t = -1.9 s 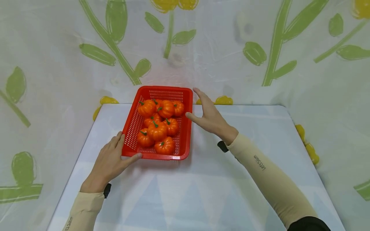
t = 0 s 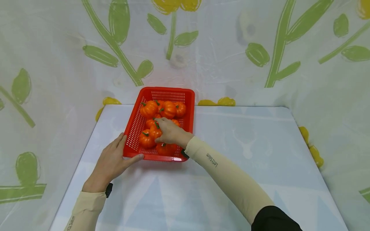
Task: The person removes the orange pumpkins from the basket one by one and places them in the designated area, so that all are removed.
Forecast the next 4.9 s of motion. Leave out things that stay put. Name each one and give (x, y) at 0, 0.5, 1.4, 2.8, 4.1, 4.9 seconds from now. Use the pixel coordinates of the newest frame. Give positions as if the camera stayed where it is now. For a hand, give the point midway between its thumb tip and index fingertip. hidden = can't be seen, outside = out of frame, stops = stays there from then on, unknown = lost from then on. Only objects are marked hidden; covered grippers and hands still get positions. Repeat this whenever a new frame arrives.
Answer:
small orange pumpkin: (157, 131) (157, 131) (177, 104) (207, 113) (204, 117) (206, 117)
right hand: (153, 130) (153, 131) (173, 103) (204, 112) (203, 116) (209, 110)

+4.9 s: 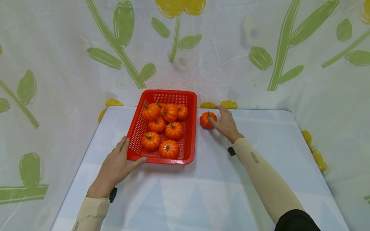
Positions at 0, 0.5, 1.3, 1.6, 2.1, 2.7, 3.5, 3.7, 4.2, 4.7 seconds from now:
small orange pumpkin: (170, 113) (170, 113) (170, 113) (170, 113) (170, 113) (167, 112) (167, 112) (168, 112) (169, 108) (174, 106)
right hand: (211, 112) (207, 102) (170, 94) (162, 100) (162, 107) (162, 111) (164, 111) (164, 111) (166, 107) (170, 105)

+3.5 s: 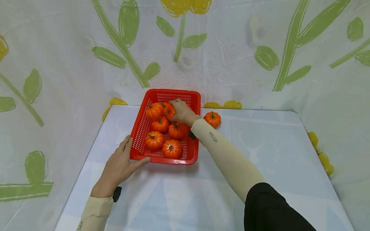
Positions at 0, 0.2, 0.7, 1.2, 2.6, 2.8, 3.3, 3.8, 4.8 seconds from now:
small orange pumpkin: (171, 112) (172, 111) (173, 108) (178, 106) (231, 108) (235, 112) (237, 116) (235, 120) (235, 122)
right hand: (168, 111) (168, 110) (170, 107) (174, 105) (229, 107) (233, 111) (235, 115) (234, 118) (234, 121)

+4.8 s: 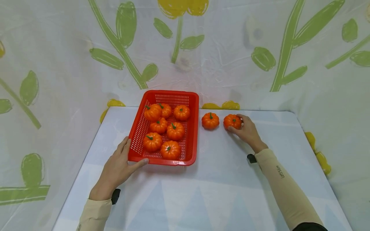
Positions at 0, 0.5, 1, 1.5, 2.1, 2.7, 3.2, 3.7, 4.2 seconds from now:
right hand: (232, 121) (232, 121) (226, 111) (205, 103) (173, 97) (156, 100) (151, 106) (150, 109) (150, 112)

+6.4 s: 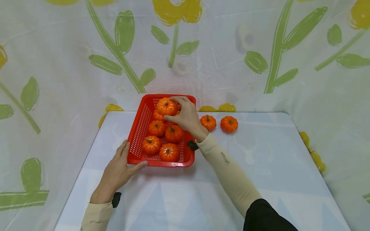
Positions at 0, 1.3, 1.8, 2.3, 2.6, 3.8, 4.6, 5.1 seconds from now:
small orange pumpkin: (167, 108) (233, 108) (248, 114) (250, 122) (250, 124) stops
right hand: (165, 108) (233, 109) (248, 115) (250, 122) (250, 124) (250, 127) (251, 125) (241, 116)

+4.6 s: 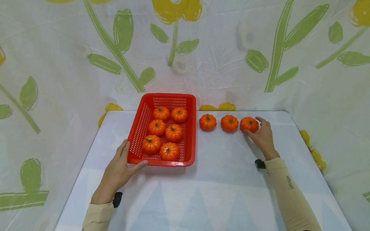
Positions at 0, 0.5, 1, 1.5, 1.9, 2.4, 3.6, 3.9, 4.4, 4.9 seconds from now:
small orange pumpkin: (169, 151) (169, 151) (169, 151) (169, 151) (169, 151) (169, 151) (169, 153) (169, 152) (169, 151) (167, 144)
right hand: (251, 124) (242, 115) (216, 117) (192, 125) (181, 128) (171, 136) (165, 156) (165, 156) (164, 154) (164, 144)

